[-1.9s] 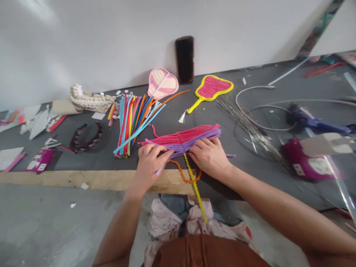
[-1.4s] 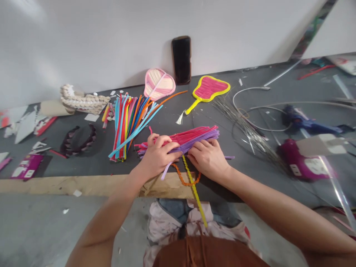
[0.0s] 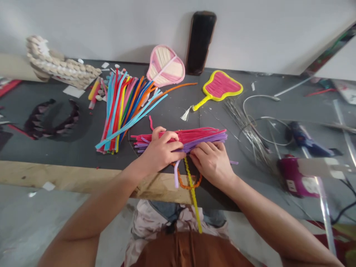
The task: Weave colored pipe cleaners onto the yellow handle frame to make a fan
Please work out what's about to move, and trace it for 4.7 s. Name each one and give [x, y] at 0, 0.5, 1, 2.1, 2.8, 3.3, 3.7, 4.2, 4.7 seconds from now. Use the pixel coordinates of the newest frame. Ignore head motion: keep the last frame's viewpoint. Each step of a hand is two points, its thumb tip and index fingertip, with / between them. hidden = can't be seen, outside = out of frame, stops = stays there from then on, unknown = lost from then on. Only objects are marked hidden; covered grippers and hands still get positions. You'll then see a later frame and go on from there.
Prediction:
purple pipe cleaner: [185, 154] [188, 154] [188, 153] [189, 153] [187, 149] stops
left hand: [182, 153]/[186, 155] [182, 152]/[185, 155] [182, 154]/[185, 157] [182, 154]/[185, 155] [183, 149]/[184, 151] stops
right hand: [191, 152]/[193, 155] [240, 158]/[239, 151] [221, 153]/[221, 147] [192, 152]/[192, 153] [187, 151]/[185, 151] [186, 150]/[185, 149] [187, 150]/[186, 152] [187, 150]/[187, 154] [189, 148]/[188, 151]

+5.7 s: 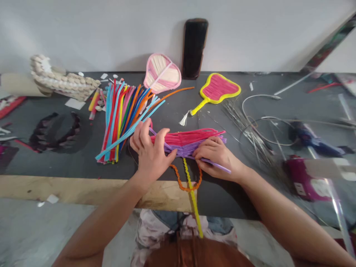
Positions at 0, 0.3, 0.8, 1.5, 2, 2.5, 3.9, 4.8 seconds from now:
left hand: [174, 147]/[169, 132] [176, 150]/[184, 148] [179, 157]/[184, 157] [181, 158]/[183, 158] [182, 159]/[184, 157] [178, 160]/[182, 159] [178, 161]/[188, 158] [182, 161]/[186, 147]
right hand: [200, 158]/[196, 162] [200, 158]/[196, 162] [199, 158]/[197, 162] [207, 166]/[195, 163] [191, 167]/[188, 156] [189, 167]/[187, 157] [198, 160]/[193, 145] [193, 166]/[189, 148]

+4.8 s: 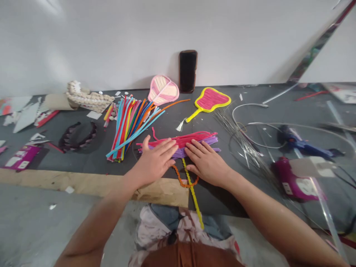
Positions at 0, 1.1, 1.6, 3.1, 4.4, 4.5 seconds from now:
red and purple pipe cleaner fan on yellow handle frame: [182, 150] [180, 156] [179, 157] [183, 160] [194, 160] [196, 162]
purple pipe cleaner: [182, 156] [181, 164] [180, 165] [183, 170] [193, 170] [195, 171]
left hand: [175, 160]/[179, 149] [184, 181]/[186, 162] [176, 155]/[180, 155] [185, 145]/[185, 148] [195, 146]/[196, 149] [198, 146]/[199, 149]
right hand: [186, 166]/[183, 150] [191, 159]/[185, 150] [188, 158]/[184, 149] [224, 130]/[216, 127] [215, 144]/[213, 152] [220, 141]/[216, 149]

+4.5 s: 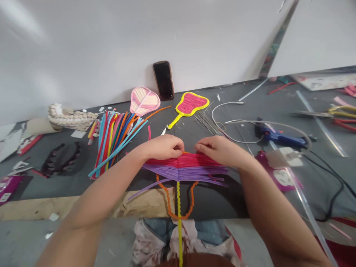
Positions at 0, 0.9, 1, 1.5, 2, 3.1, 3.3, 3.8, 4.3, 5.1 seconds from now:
red and purple pipe cleaner fan on yellow handle frame: [178, 170] [179, 172] [179, 171] [179, 171] [180, 170] [181, 168] [182, 168] [182, 169] [177, 159] [172, 163]
purple pipe cleaner: [178, 179] [179, 182] [179, 182] [179, 182] [180, 180] [182, 176] [182, 176] [183, 177] [178, 165] [172, 171]
left hand: [178, 153]/[181, 156] [178, 154]/[182, 157] [176, 151]/[179, 156] [170, 158]/[173, 160] [164, 153]/[165, 157] [176, 188]/[174, 164] [178, 190]/[174, 163] [176, 211]/[180, 183] [174, 192]/[173, 167] [104, 149]/[105, 147]
right hand: [197, 146]/[197, 153] [194, 159]/[194, 164] [194, 159]/[194, 164] [194, 158]/[193, 164] [193, 157]/[192, 162] [188, 157]/[181, 151] [189, 174]/[181, 164] [186, 181]/[185, 180] [179, 166]/[178, 168] [191, 161]/[186, 162]

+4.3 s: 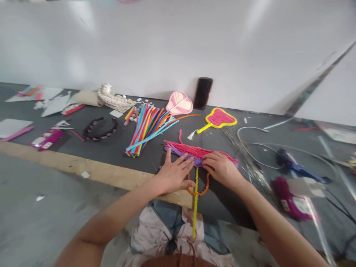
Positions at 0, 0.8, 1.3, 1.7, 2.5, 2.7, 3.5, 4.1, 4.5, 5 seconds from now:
purple pipe cleaner: hidden hidden hidden hidden hidden hidden [196, 106] [220, 105] [204, 119] [219, 131]
purple pipe cleaner: hidden hidden hidden hidden hidden hidden [169, 113] [167, 116] [169, 115] [165, 130]
left hand: [196, 184]/[197, 164] [142, 130]/[141, 128] [138, 130]/[137, 123] [143, 130]/[142, 132] [147, 119]/[150, 120] [151, 120]/[152, 121] [153, 129]/[155, 127] [151, 125]/[154, 126] [156, 121]/[158, 122] [160, 127]/[162, 125]
right hand: [204, 164]/[201, 165] [227, 159]/[222, 158] [223, 159]/[219, 160] [220, 160]/[216, 161] [219, 158]/[215, 159] [196, 148]/[191, 146] [197, 98]/[197, 103] [231, 96]/[224, 99] [194, 108]/[193, 111] [184, 123]/[184, 118]

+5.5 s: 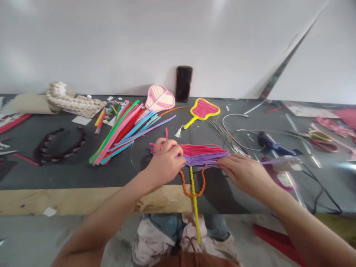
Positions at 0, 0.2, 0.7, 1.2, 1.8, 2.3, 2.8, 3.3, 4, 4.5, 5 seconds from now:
purple pipe cleaner: [256, 164] [252, 166] [237, 171] [217, 176] [205, 171] [195, 168] [194, 163] stops
left hand: [183, 161]/[182, 164] [186, 168]/[185, 169] [187, 169]/[186, 169] [186, 168]/[184, 170] [167, 149]/[173, 151] [181, 162]/[181, 165] [185, 163]/[185, 163] [186, 162]/[191, 164] [182, 162]/[191, 164] [184, 163]/[192, 164] [186, 164]/[192, 164]
right hand: [223, 164]/[218, 166] [219, 167]/[216, 169] [203, 166]/[205, 170] [194, 171]/[198, 174] [192, 173]/[193, 178] [198, 169]/[202, 171] [199, 160]/[202, 165] [199, 159]/[202, 165] [236, 148]/[237, 150] [235, 158]/[235, 159] [214, 158]/[213, 156]

